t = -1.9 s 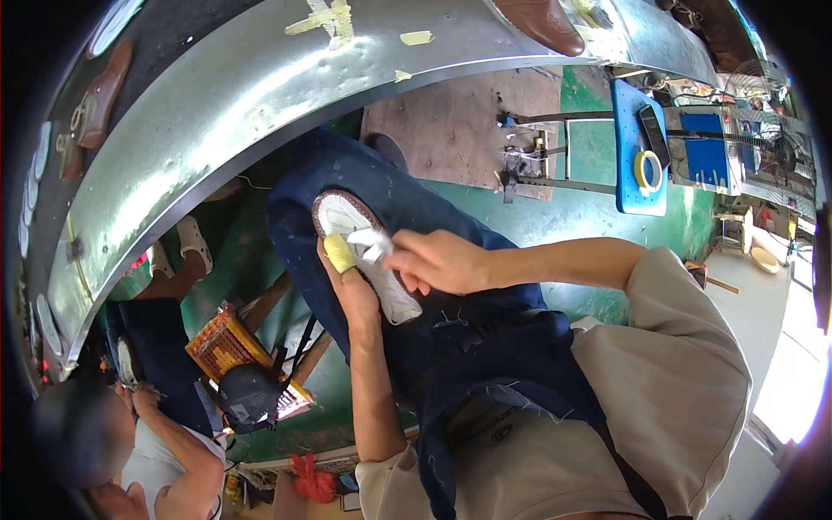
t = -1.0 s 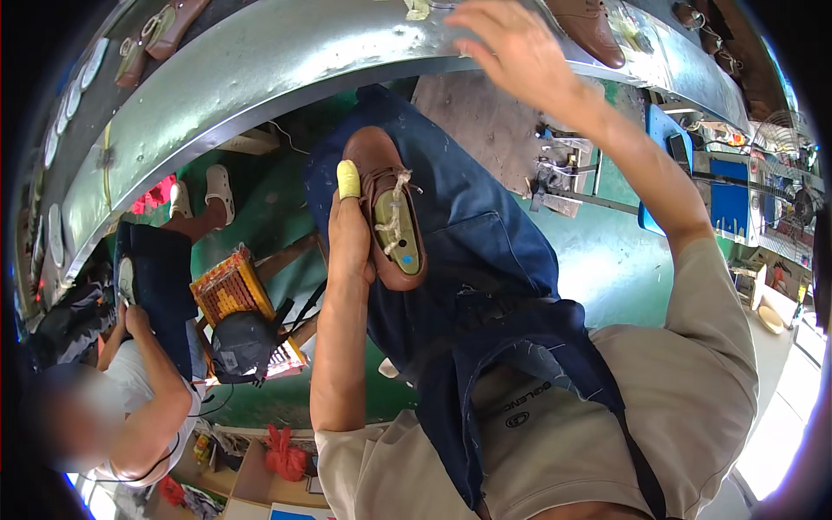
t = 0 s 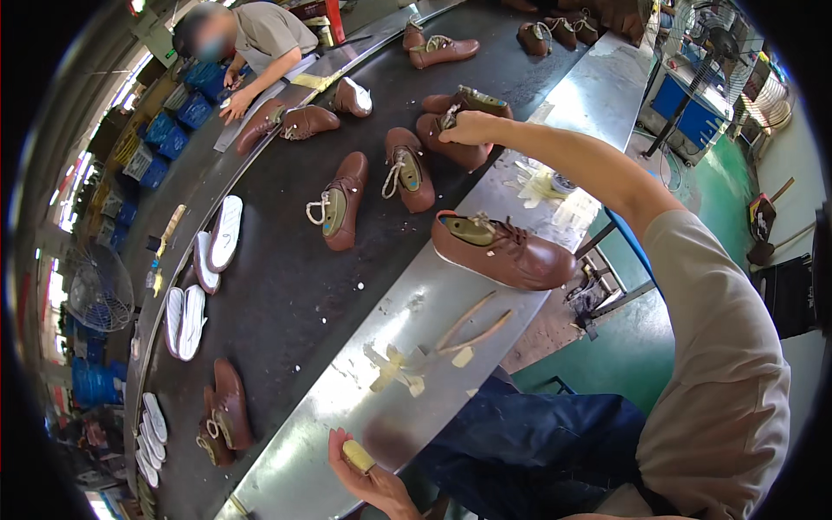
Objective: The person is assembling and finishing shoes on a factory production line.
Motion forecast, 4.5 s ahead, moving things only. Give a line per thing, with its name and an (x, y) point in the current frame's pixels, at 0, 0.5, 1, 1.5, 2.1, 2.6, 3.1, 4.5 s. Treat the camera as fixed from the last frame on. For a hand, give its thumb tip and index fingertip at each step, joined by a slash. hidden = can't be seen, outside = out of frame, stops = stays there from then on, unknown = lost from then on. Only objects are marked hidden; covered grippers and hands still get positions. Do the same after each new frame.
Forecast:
brown leather shoe: (308, 122) (308, 122) (306, 132) (320, 407) (308, 396) (306, 419) stops
brown leather shoe: (351, 96) (351, 96) (351, 96) (334, 97) (289, 178) (544, 495) (517, 494) (488, 505)
left hand: (353, 451)/(330, 435) (369, 424)/(353, 414) (374, 430)/(348, 416) (389, 437)/(328, 437) (367, 411)/(301, 406) (517, 493)/(528, 463) (483, 505)/(510, 472) (424, 513)/(424, 489)
right hand: (434, 133)/(445, 135) (336, 132)/(357, 122) (310, 142)/(333, 141) (331, 109)/(348, 98) (339, 129)/(339, 116) (497, 477)/(500, 446) (524, 464)/(504, 448) (418, 348)/(403, 330)

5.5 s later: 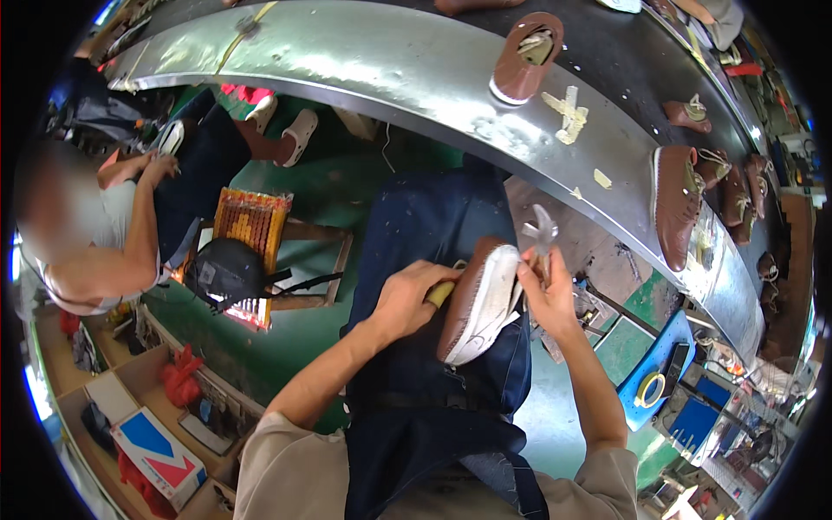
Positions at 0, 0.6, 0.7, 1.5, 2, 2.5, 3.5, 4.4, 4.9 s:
metal lasting pliers: (541, 244) (566, 265) (573, 268) (503, 226) (488, 213) (486, 205) (483, 272) (472, 256) (471, 253)
brown leather shoe: (477, 302) (494, 305) (495, 307) (463, 274) (447, 274) (447, 274) (442, 274) stops
left hand: (434, 291)/(457, 270) (439, 285)/(458, 270) (452, 294)/(464, 283) (458, 278)/(461, 231) (424, 243)/(433, 227) (435, 241)/(437, 209) (445, 251)/(442, 216) (446, 230)/(459, 212) (443, 226)/(455, 213)
right hand: (517, 271)/(523, 258) (539, 285)/(543, 267) (543, 289)/(546, 269) (498, 244)/(508, 235) (482, 229)/(492, 220) (468, 224)/(477, 214) (484, 283)/(467, 284) (463, 288)/(478, 283) (462, 284)/(475, 279)

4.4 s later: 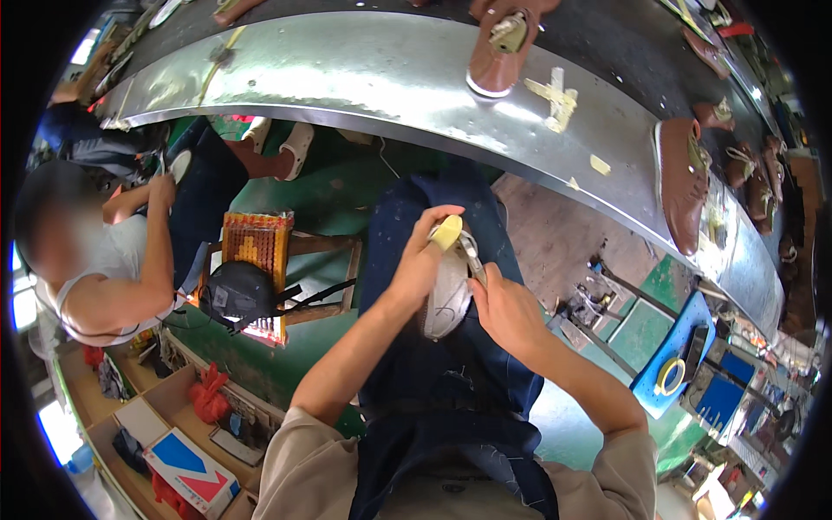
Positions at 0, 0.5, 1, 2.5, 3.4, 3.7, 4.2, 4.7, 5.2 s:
metal lasting pliers: (473, 260) (471, 258) (474, 234) (465, 267) (476, 326) (492, 301) (512, 326) (484, 285) (466, 306)
brown leather shoe: (446, 283) (447, 282) (452, 280) (460, 276) (465, 278) (464, 272) (471, 288) (462, 284) (462, 288)
left hand: (450, 232)/(462, 213) (447, 229)/(458, 214) (447, 244)/(459, 212) (447, 292)/(439, 226) (457, 293)/(434, 241) (453, 309)/(423, 268) (460, 327)/(426, 269) (428, 262)/(446, 246) (431, 262)/(444, 239)
right hand: (473, 289)/(488, 283) (471, 285)/(484, 280) (478, 260)/(488, 251) (471, 287)/(484, 276) (483, 341)/(502, 344) (492, 330)/(510, 327) (509, 292)/(491, 313) (488, 303)/(498, 294) (476, 320)/(485, 307)

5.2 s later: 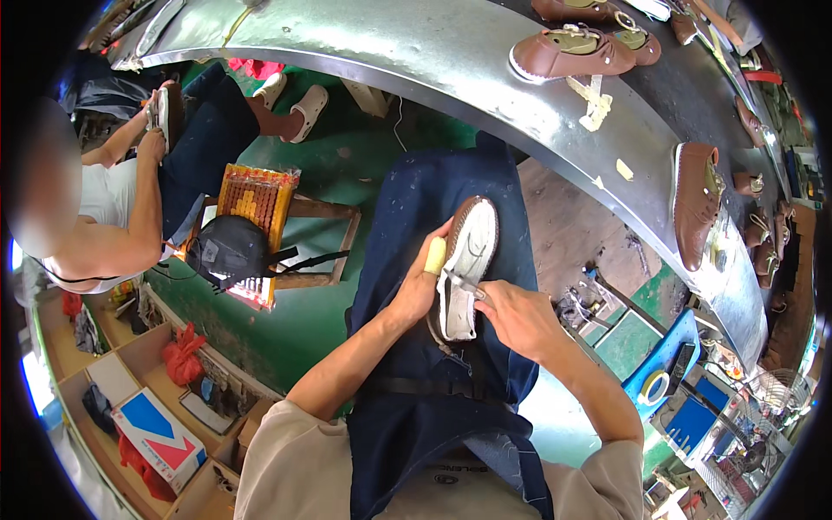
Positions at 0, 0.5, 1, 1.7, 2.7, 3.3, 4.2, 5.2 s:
metal lasting pliers: (468, 287) (476, 284) (461, 274) (502, 326) hidden hidden (536, 257) (487, 269)
brown leather shoe: (697, 203) (697, 203) (697, 203) (697, 203) (697, 203) (697, 203) (468, 266) (463, 277)
brown leather shoe: (464, 269) (467, 269) (461, 254) (462, 265) (584, 237) (724, 152) (734, 160) (734, 160)
left hand: (437, 238)/(451, 217) (442, 259)/(452, 234) (440, 263)/(440, 229) (457, 296)/(426, 228) (499, 201)/(507, 172) (489, 201)/(513, 181) (480, 247)/(469, 188) (453, 249)/(472, 213)
right hand: (477, 302)/(487, 290) (487, 302)/(498, 304) (455, 292)/(467, 298) (497, 326)/(499, 335) (561, 302)/(510, 265) (716, 169)/(726, 174) (528, 267)/(514, 258) (482, 293)/(497, 284)

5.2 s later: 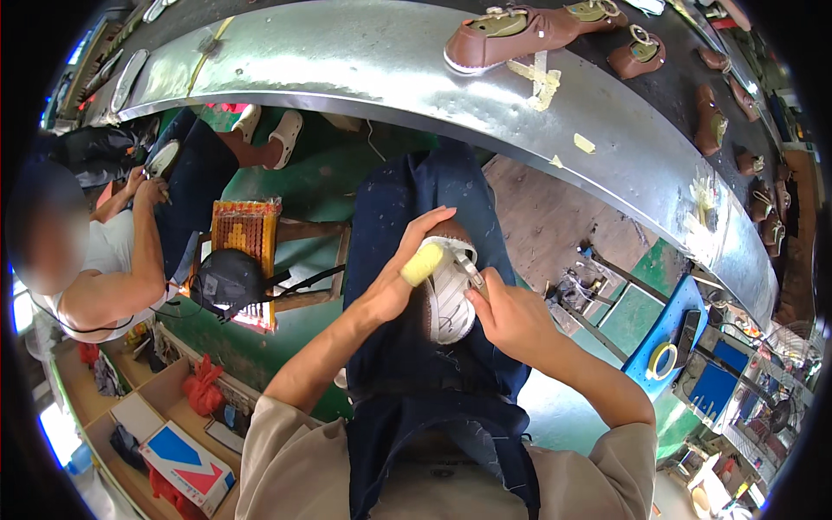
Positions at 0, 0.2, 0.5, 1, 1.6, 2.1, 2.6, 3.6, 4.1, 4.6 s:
metal lasting pliers: (471, 273) (479, 278) (469, 250) (464, 288) (481, 275) (452, 327) (446, 317) (435, 297) (449, 295) (446, 286)
brown leather shoe: (447, 283) (450, 285) (448, 285) (459, 283) (449, 277) (446, 277) (452, 269) (443, 264) (450, 277) (434, 265)
left hand: (433, 259)/(447, 221) (438, 253)/(448, 217) (429, 233)/(447, 208) (432, 268)/(436, 234) (444, 291)/(426, 227) (445, 290)/(428, 229) (442, 314)/(415, 264) (411, 252)/(427, 231) (422, 272)/(427, 243) (427, 283)/(407, 236)
right hand: (468, 297)/(483, 286) (480, 301)/(494, 289) (479, 272)/(494, 267) (482, 313)/(498, 307) (480, 307)/(493, 299) (462, 347)/(482, 335) (459, 316)/(472, 305) (453, 318)/(462, 304) (485, 307)/(489, 303) (445, 295)/(463, 297)

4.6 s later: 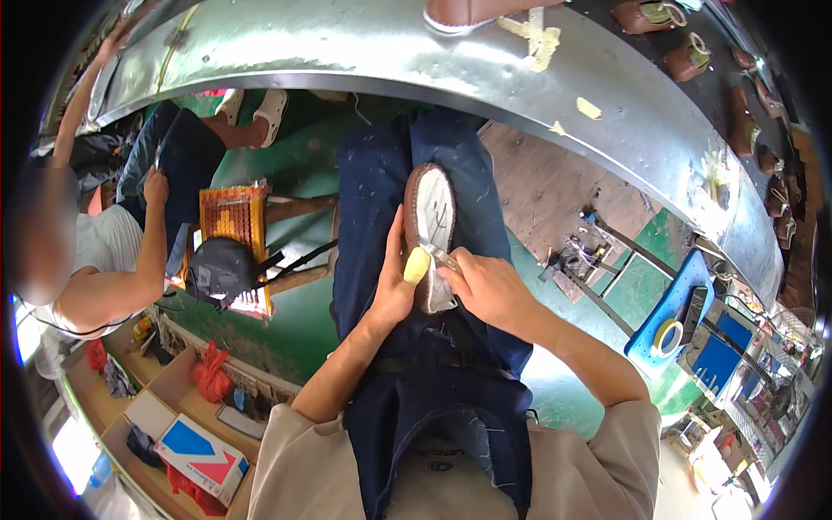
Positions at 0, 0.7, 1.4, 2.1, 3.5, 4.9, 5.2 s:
metal lasting pliers: (445, 260) (478, 276) (474, 258) (589, 101) stops
brown leather shoe: (432, 237) (437, 238) (436, 239) (518, 50) outside stops
brown leather shoe: outside outside outside outside (439, 15) stops
brown leather shoe: hidden hidden hidden hidden outside (425, 202) (361, 247)
left hand: (425, 255)/(401, 205) (451, 281)/(403, 203) (439, 228)/(419, 182) (501, 80)/(455, 11) (427, 64)/(382, 21) (413, 147)/(473, 167) (342, 243)/(371, 238)
right hand: (444, 268)/(463, 270) (453, 246)/(466, 260) (471, 259)/(464, 274) (591, 103)/(525, 97) unknown

